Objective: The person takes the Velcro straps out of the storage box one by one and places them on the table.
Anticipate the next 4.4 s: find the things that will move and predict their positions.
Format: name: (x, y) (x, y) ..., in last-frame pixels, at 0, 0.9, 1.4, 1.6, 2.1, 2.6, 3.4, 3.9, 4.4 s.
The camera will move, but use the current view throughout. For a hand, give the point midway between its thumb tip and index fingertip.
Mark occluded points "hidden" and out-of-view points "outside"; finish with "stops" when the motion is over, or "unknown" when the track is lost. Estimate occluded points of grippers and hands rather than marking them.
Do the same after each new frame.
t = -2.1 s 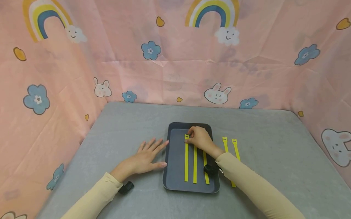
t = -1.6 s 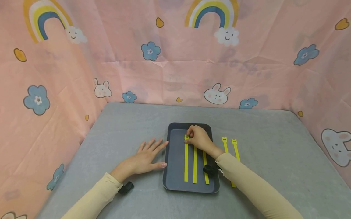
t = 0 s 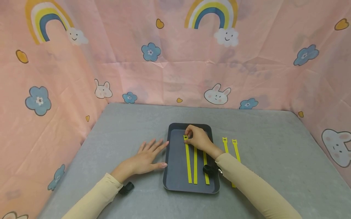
yellow Velcro strap: (188, 159) (187, 157) (186, 154) (186, 152) (185, 150) (187, 141) (199, 133) (212, 134) (232, 139)
right hand: (190, 139) (187, 134) (188, 131) (188, 129) (189, 126) (193, 121) (208, 111) (222, 112) (242, 117)

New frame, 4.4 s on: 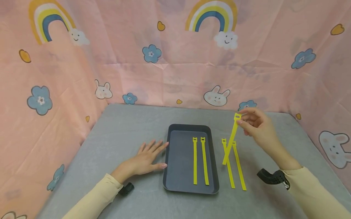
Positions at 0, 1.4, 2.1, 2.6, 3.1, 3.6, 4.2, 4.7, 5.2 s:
yellow Velcro strap: (231, 139) (263, 161) (263, 161) (256, 161) (252, 160) (251, 164) stops
right hand: (242, 118) (267, 138) (265, 138) (259, 136) (252, 136) (251, 140) (249, 142) stops

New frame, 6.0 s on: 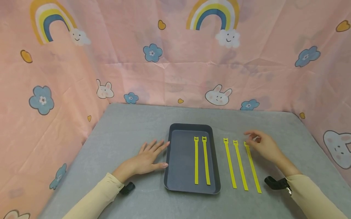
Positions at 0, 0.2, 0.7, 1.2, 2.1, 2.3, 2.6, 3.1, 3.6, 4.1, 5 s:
yellow Velcro strap: (196, 161) (196, 161) (196, 161) (196, 161) (196, 161) (196, 160) (193, 161) (191, 160) (188, 159) stops
right hand: (249, 137) (241, 135) (221, 137) (203, 143) (195, 150) (193, 150) (190, 150) (189, 149) (187, 147) (190, 139) (189, 136)

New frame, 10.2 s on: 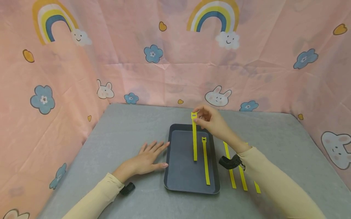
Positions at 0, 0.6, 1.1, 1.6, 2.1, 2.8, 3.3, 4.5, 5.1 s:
yellow Velcro strap: (195, 137) (217, 131) (242, 134) (259, 142) (270, 157) (266, 166) (264, 168) stops
right hand: (198, 117) (225, 108) (250, 110) (267, 119) (274, 132) (267, 140) (262, 142) (259, 144) (259, 145)

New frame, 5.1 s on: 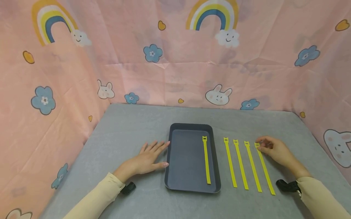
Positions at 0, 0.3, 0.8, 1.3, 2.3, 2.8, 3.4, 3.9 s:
yellow Velcro strap: (206, 160) (206, 160) (206, 160) (206, 160) (207, 161) (195, 158) (189, 158) (188, 158)
right hand: (260, 144) (261, 142) (249, 131) (211, 143) (198, 146) (194, 147) (187, 149) (188, 141)

